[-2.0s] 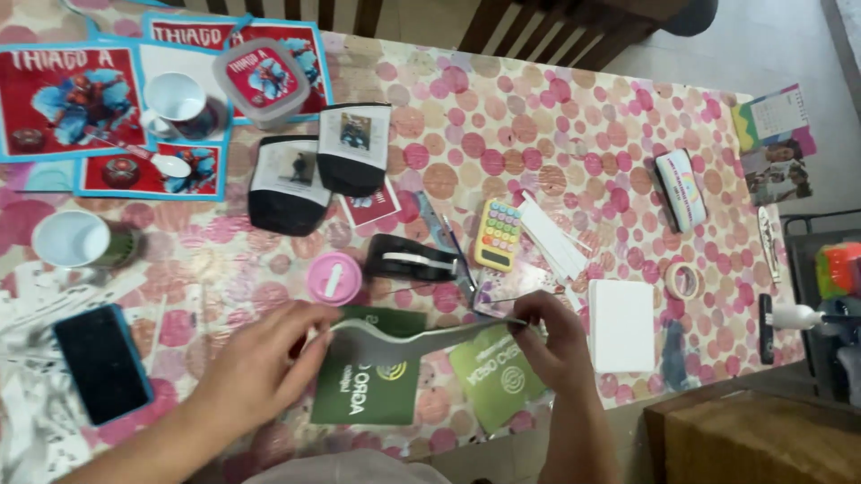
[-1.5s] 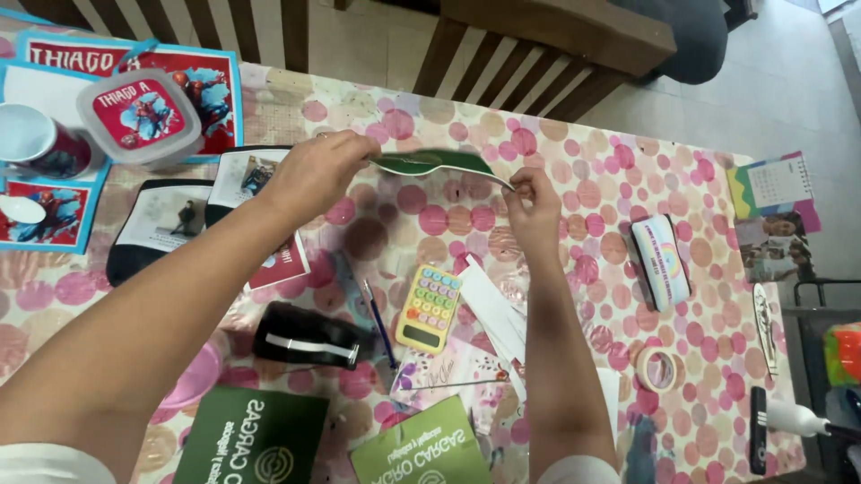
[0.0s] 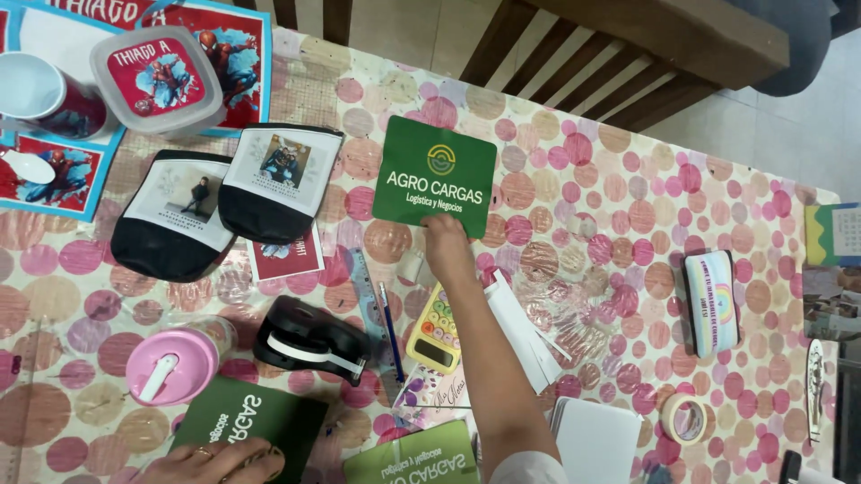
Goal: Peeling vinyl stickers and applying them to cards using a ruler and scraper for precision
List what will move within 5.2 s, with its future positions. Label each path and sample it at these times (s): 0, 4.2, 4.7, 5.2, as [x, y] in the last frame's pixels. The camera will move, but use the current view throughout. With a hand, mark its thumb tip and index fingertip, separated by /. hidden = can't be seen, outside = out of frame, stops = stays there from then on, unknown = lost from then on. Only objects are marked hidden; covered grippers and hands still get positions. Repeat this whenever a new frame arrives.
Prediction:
right hand: [435, 231]/[424, 221] [385, 194]/[405, 160] [369, 187]/[387, 160] [425, 243]/[445, 213]

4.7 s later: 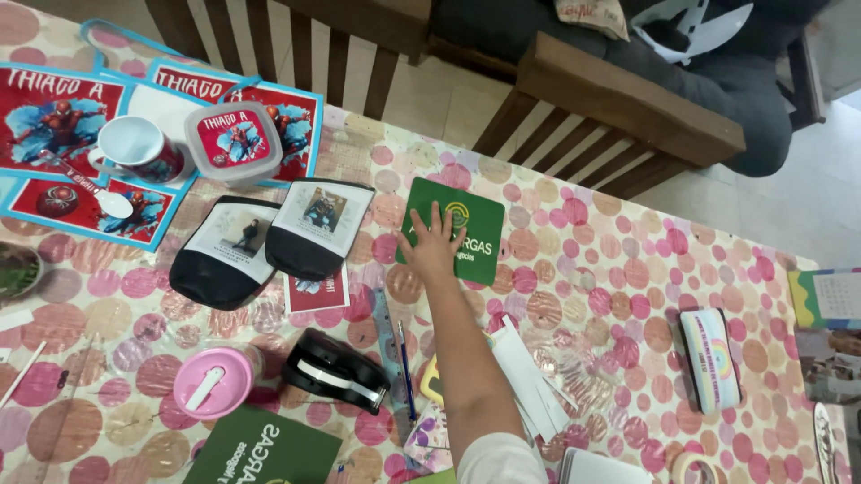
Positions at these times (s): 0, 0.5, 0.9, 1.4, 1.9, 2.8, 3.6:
light green used transfer sheet: [433, 479] [433, 479] [433, 479] [433, 479] outside outside hidden
dark green mirror-printed transfer sheet with white back: [266, 453] [266, 453] [257, 481] [257, 477] outside outside outside
right hand: [395, 234]/[411, 212] [445, 282]/[463, 256] outside/[410, 457] outside outside outside outside

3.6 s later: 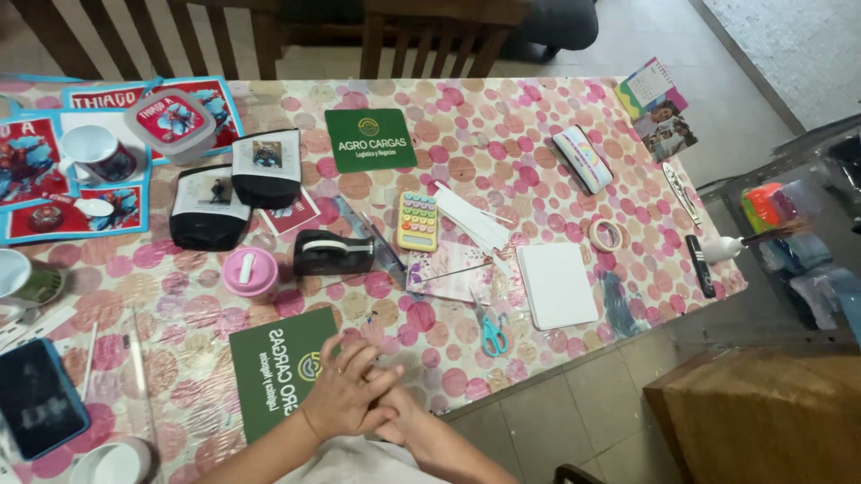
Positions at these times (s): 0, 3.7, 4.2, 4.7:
right hand: [385, 346]/[350, 344] outside outside outside

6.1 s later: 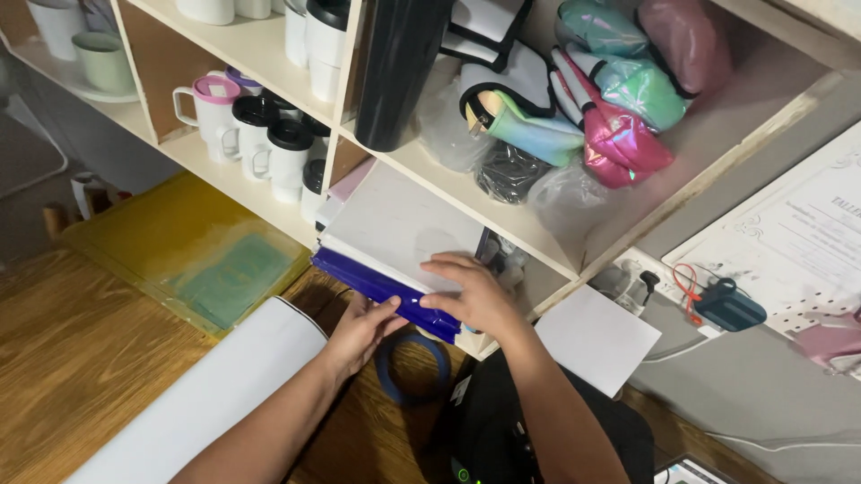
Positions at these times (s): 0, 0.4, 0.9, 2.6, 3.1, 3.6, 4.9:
blue Art-Jet paper pack: [383, 292] [394, 272] [313, 372] hidden hidden hidden hidden
stack of white paper sheets: [401, 229] [397, 202] [386, 203] hidden hidden hidden hidden
left hand: [403, 291]/[392, 275] [409, 268]/[393, 268] [265, 458]/[277, 433] unknown
right hand: [422, 305]/[421, 265] [432, 250]/[422, 235] [426, 232]/[412, 211] unknown

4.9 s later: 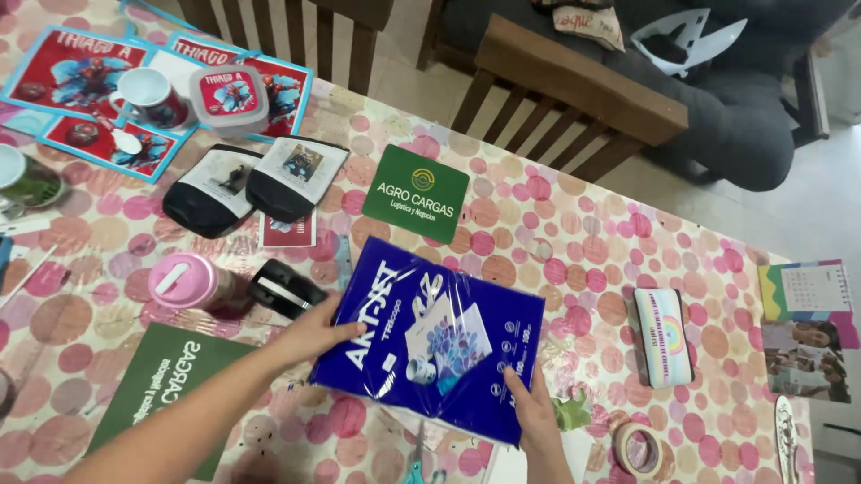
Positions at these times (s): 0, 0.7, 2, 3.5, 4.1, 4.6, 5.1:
dark green mirror-printed transfer sheet with white back: [172, 397] [172, 397] [183, 382] [58, 351] outside outside outside
blue Art-Jet paper pack: [430, 339] [431, 176] [432, 190] stops
blank white mouse pad: [518, 465] [518, 465] [518, 465] [533, 465] [219, 394] [195, 394] [185, 417]
left hand: [368, 324]/[363, 296] [385, 171]/[373, 153] [134, 433]/[93, 414] [8, 410]/outside outside outside outside
right hand: [509, 365]/[514, 349] [479, 201]/[492, 194] [396, 456]/[393, 435] [505, 482]/[506, 470] [224, 465]/[218, 432] [184, 469]/[157, 446] outside/[148, 481]

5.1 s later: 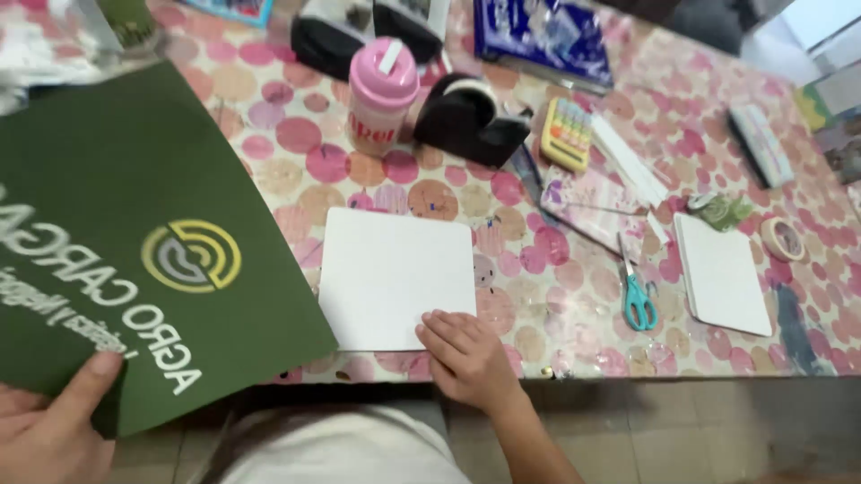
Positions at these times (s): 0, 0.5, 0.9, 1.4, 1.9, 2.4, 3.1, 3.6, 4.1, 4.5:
dark green mirror-printed transfer sheet with white back: [134, 255] [178, 406] [356, 362] [410, 298] [398, 291] stops
piece of clear tape: hidden hidden hidden hidden hidden hidden [507, 113] [528, 130] [499, 188] [473, 240]
left hand: [101, 358]/[90, 345] [102, 473]/[50, 457] [235, 451]/[233, 409] [349, 397]/[367, 351] [321, 359]/[335, 340] [322, 359]/[340, 346] [467, 147]/[490, 107] [476, 139]/[498, 116] [471, 143]/[500, 120] [406, 317]/[418, 259]
right hand: [431, 347]/[419, 326] [447, 356]/[441, 342] [467, 365]/[416, 331] [473, 303]/[497, 266] [470, 296]/[484, 270] [472, 293]/[481, 270] [513, 112]/[512, 122] [541, 134]/[542, 142] [542, 164]/[550, 160] [468, 252]/[482, 212]

